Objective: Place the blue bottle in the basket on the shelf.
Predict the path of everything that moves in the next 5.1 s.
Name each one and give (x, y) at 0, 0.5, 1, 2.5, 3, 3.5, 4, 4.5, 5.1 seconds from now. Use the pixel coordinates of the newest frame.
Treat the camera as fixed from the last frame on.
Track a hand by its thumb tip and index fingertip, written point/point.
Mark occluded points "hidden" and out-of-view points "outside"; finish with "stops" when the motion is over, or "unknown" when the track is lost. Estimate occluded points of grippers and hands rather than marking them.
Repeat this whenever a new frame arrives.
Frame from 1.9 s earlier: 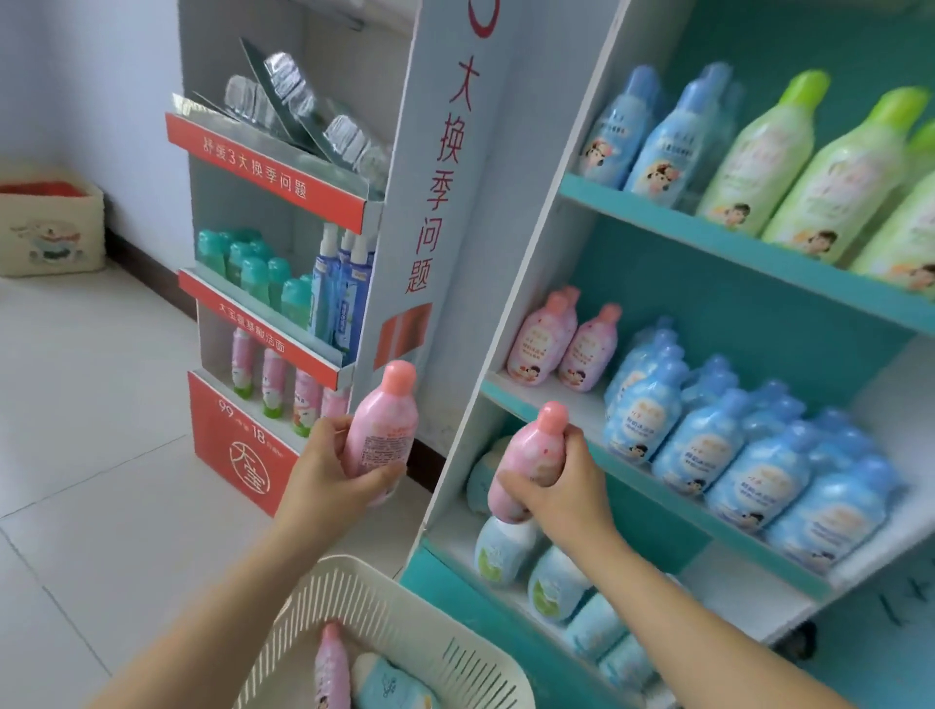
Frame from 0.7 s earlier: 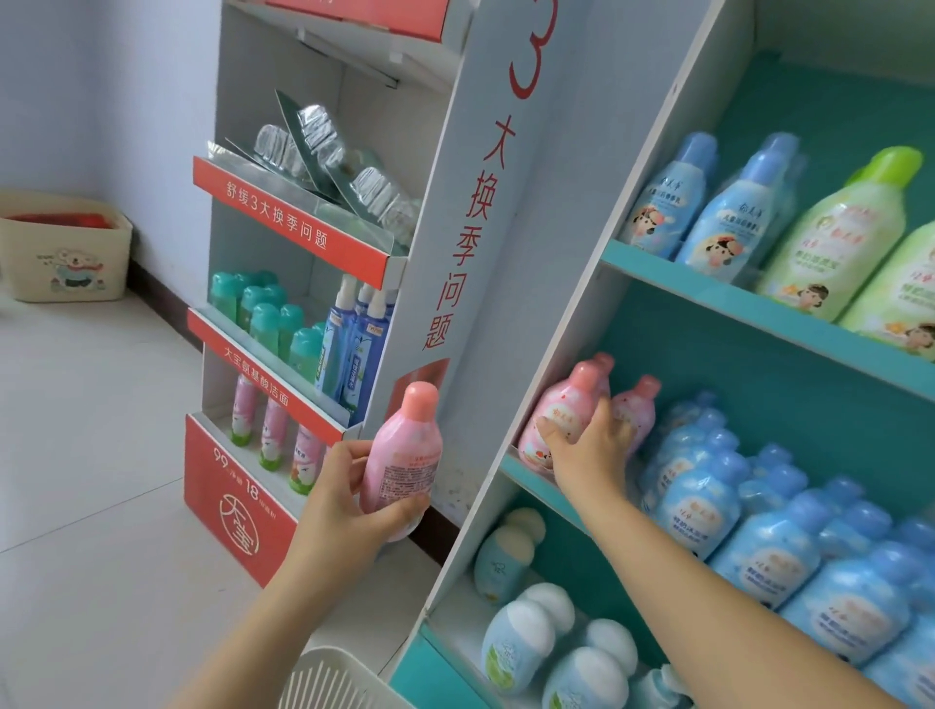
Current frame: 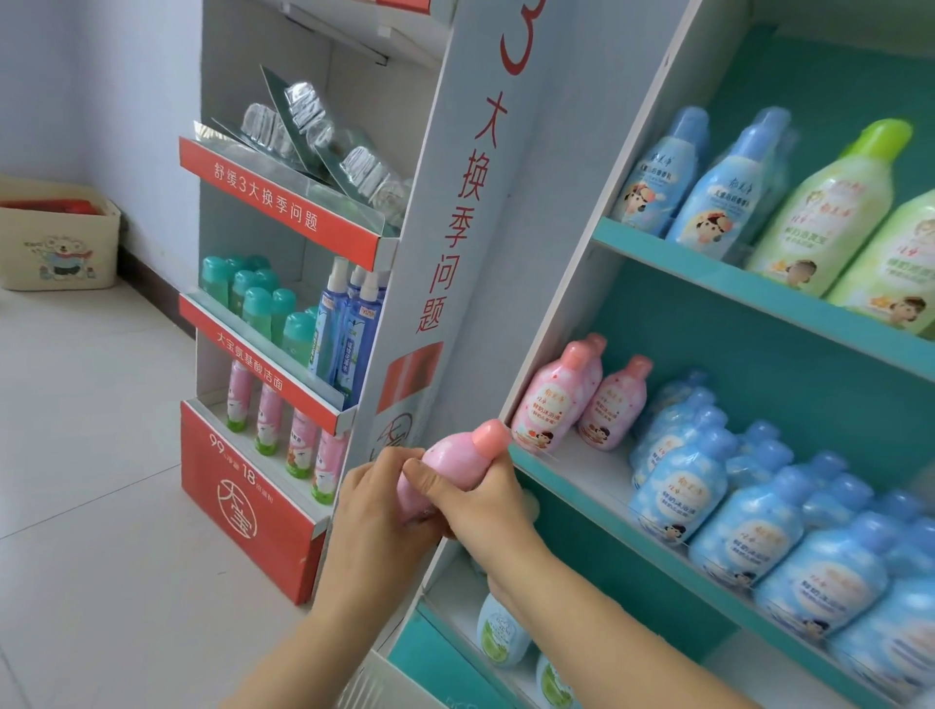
pink body wash bottle: (450, 468) (558, 442) (615, 417) (595, 425) (617, 397) stops
pink body wash bottle: outside outside outside outside outside outside outside outside (463, 586)
left hand: (449, 517)/(432, 470) (474, 515)/(445, 444) (461, 499)/(441, 445) (461, 523)/(450, 478) (378, 700)/(379, 643) outside outside outside (472, 671)/(459, 567)
right hand: (403, 463)/(463, 434) (532, 455)/(567, 417) (609, 420)/(634, 377) (617, 422)/(635, 351) (454, 693)/(451, 609) outside outside outside/(414, 688) (470, 581)/(490, 548)

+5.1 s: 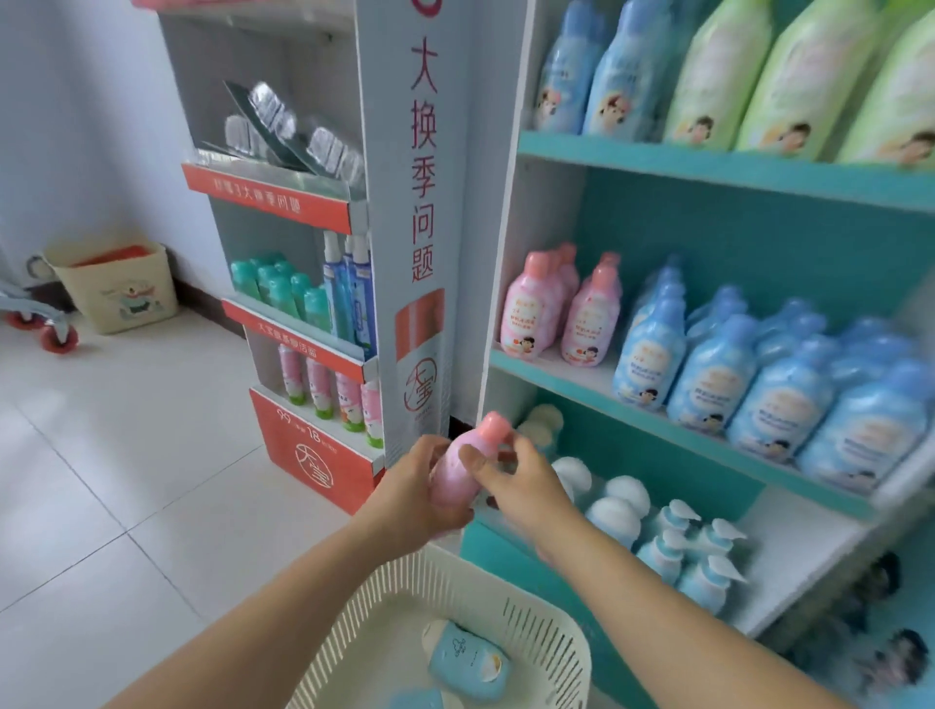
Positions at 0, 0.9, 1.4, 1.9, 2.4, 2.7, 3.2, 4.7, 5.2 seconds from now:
pink body wash bottle: (467, 462) (585, 306) (573, 328) stops
light blue bottle with cream cap: (421, 700) (421, 700) (421, 700) (421, 700) (421, 700) (421, 700) outside (448, 581) (492, 469)
left hand: (477, 514)/(460, 447) (524, 340)/(516, 298) (512, 354)/(507, 324) (522, 337)/(514, 306) (450, 517)/(444, 490) (397, 557)/(397, 532) (403, 555)/(409, 546) (421, 485)/(426, 474) (421, 447)/(424, 435)
right hand: (458, 447)/(482, 429) (590, 275)/(586, 256) (584, 283)/(580, 285) (590, 269)/(587, 261) (512, 549)/(511, 514) (494, 617)/(493, 585) (434, 702)/(433, 661) (462, 595)/(472, 566) (499, 471)/(507, 439)

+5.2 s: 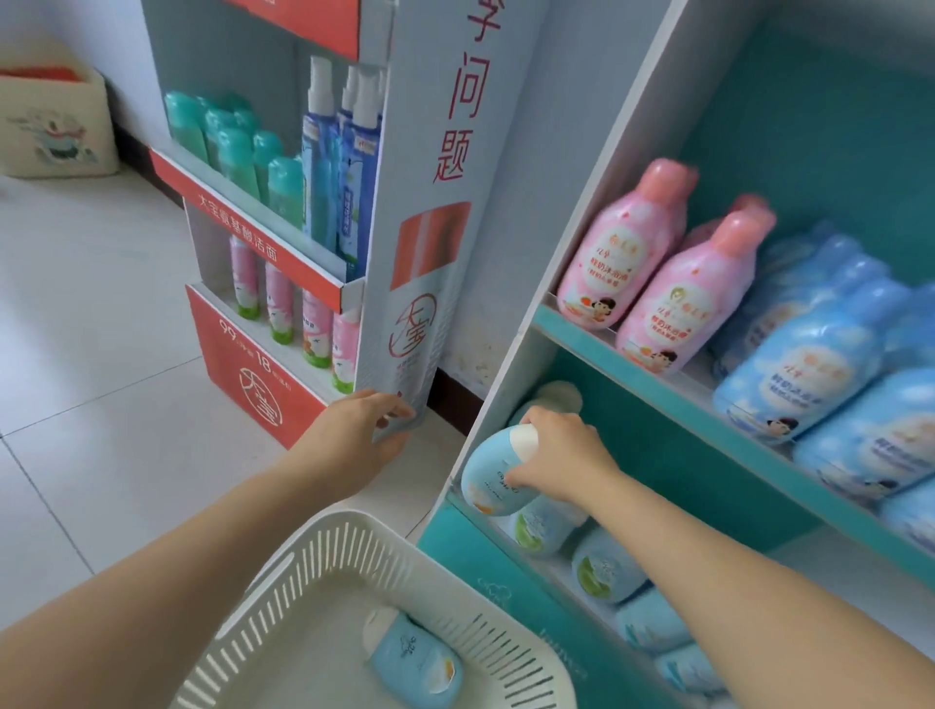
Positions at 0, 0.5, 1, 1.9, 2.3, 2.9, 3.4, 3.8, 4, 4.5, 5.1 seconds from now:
light blue bottle with cream cap: (501, 469) (511, 446) (514, 449) (525, 440) stops
light blue bottle with cream cap: (412, 658) (412, 658) (412, 658) (397, 649) (395, 657) (385, 674) (380, 668) (383, 621) (409, 578) (458, 540) (488, 463)
left hand: (409, 424)/(415, 406) (406, 411)/(404, 385) (424, 425)/(419, 395) (392, 465)/(391, 436) (386, 475)/(384, 447) (365, 487)/(365, 460) (371, 485)/(372, 459) (402, 525)/(392, 513) (421, 554)/(402, 526) (481, 534)/(457, 496) (470, 434)/(459, 408)
right hand: (508, 472)/(523, 429) (511, 442)/(527, 410) (520, 440)/(528, 416) (405, 634)/(407, 592) (390, 687)/(407, 616) (395, 695)/(406, 622) outside/(399, 622) (358, 669)/(405, 575) (376, 632)/(423, 546) (440, 564)/(475, 464) (479, 469)/(527, 444)

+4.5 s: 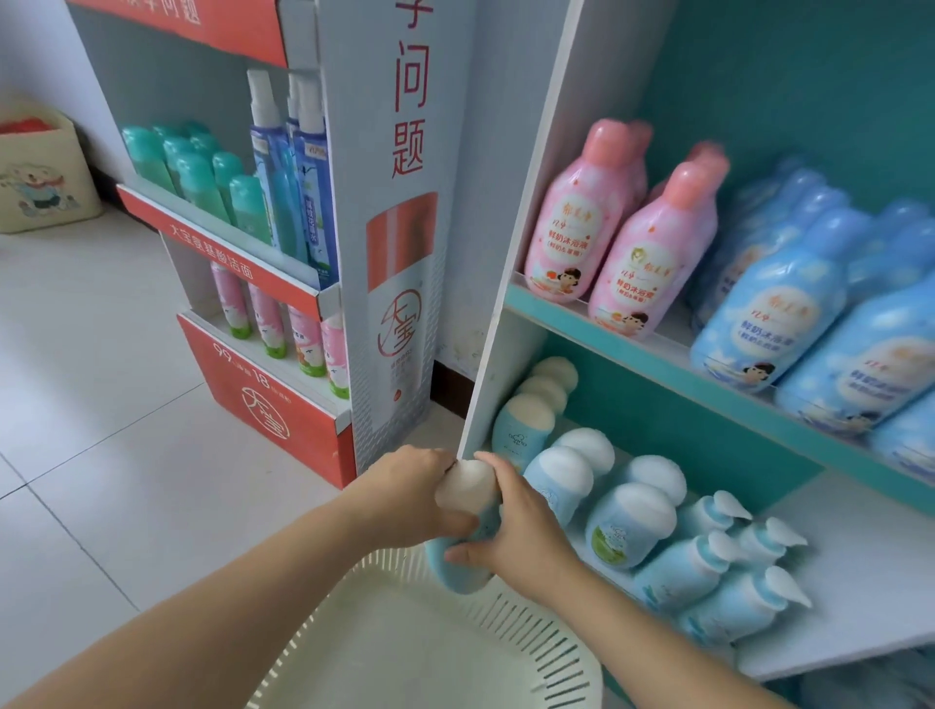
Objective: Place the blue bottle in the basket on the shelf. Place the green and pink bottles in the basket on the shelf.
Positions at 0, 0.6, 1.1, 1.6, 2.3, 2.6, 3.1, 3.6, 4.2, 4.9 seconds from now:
light blue bottle with cream cap: (465, 526) (485, 445) (494, 451) (499, 449) (511, 447) (511, 447) (511, 447) (511, 447) hidden hidden
left hand: (481, 518)/(456, 484) (459, 422)/(447, 398) (445, 446)/(446, 429) (449, 460)/(449, 446) (532, 495)/(532, 477) (630, 570)/(643, 524) outside unknown
right hand: (445, 551)/(469, 450) (475, 455)/(519, 424) (485, 453)/(515, 429) (507, 440)/(524, 419) (554, 477)/(553, 425) (707, 591)/(692, 508) outside outside unknown

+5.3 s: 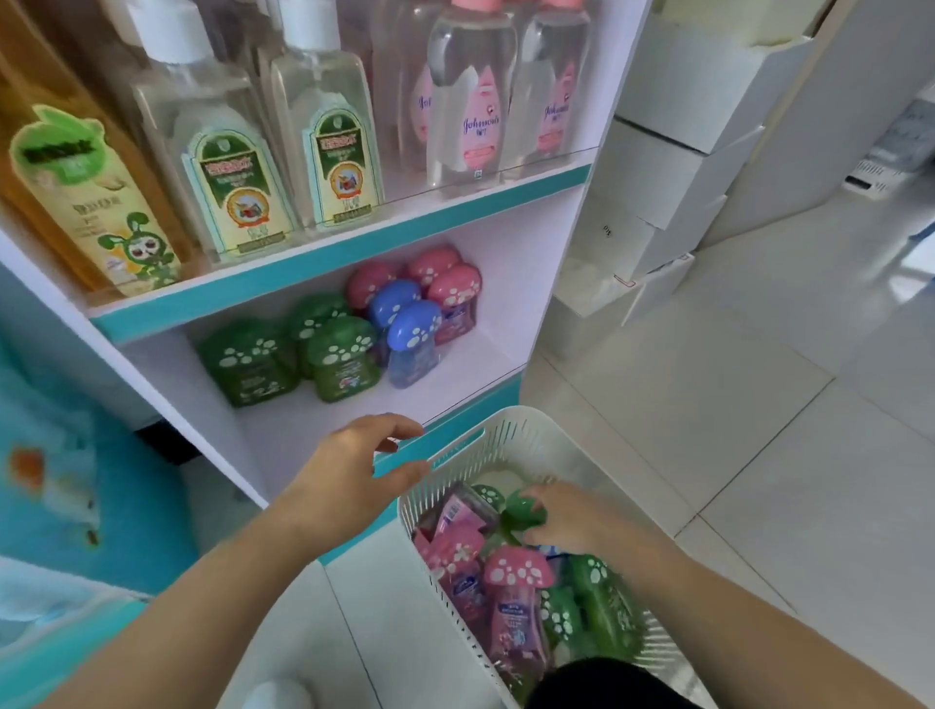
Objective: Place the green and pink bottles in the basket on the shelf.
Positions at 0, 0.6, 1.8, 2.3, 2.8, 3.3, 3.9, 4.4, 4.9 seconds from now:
pink mushroom-cap bottle: (516, 602) (513, 606) (480, 444) (475, 451) (483, 441) (493, 360) (488, 327) (489, 318) (479, 312)
left hand: (430, 458)/(430, 432) (421, 446)/(426, 424) (486, 442)/(472, 382) (482, 452)/(464, 380) (472, 435)/(463, 366) (475, 360)/(477, 312) (480, 326)/(467, 291) (483, 318)/(469, 279) (509, 474)/(503, 451)
right hand: (524, 540)/(514, 504) (503, 593)/(501, 550) (459, 451)/(462, 380) (466, 466)/(462, 367) (475, 460)/(479, 358) (552, 372)/(556, 332) (537, 349)/(537, 327) (535, 361)/(531, 341) (541, 414)/(531, 392)

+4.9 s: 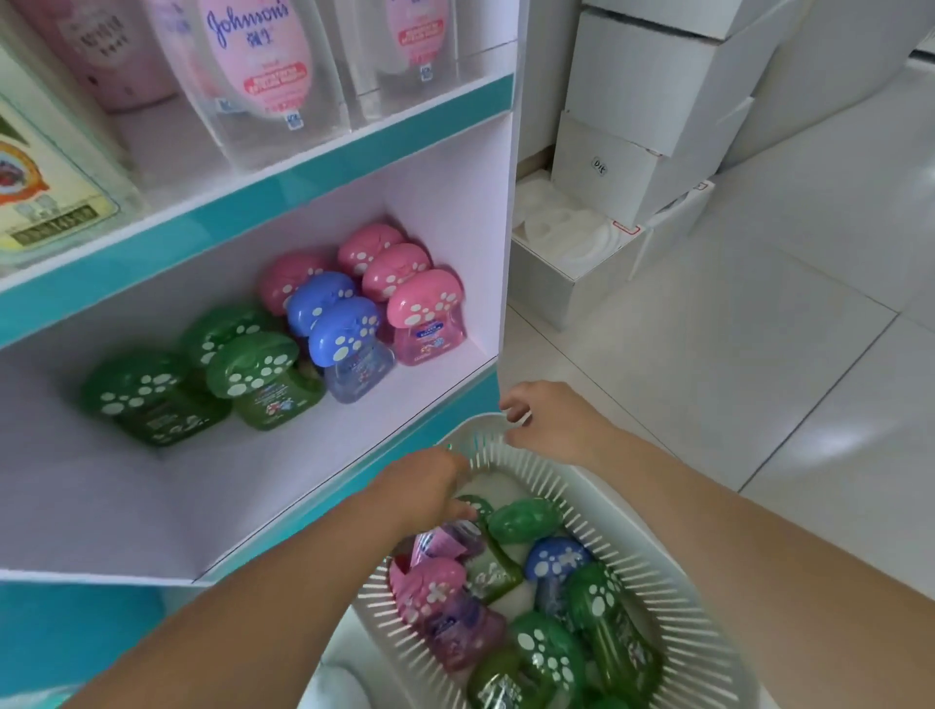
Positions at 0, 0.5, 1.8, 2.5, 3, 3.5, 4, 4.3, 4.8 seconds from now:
pink mushroom-cap bottle: (444, 608) (457, 620) (437, 381) (455, 345) (449, 343) (438, 344) stops
pink mushroom-cap bottle: (437, 548) (437, 548) (437, 548) (437, 548) (437, 548) (437, 548) (417, 572) stops
left hand: (474, 511)/(470, 476) (447, 605)/(453, 555) (444, 371)/(431, 316) (458, 336)/(449, 286) (421, 351)/(439, 292) (372, 387)/(374, 338) (353, 421)/(355, 372) (356, 429)/(358, 384) (350, 433)/(354, 389)
right hand: (507, 434)/(496, 402) (500, 470)/(482, 439) (508, 427)/(491, 381) (514, 428)/(506, 380) (503, 465)/(484, 422) (492, 509)/(465, 479) (449, 559)/(408, 528) (447, 563)/(399, 531) (464, 557)/(424, 513)

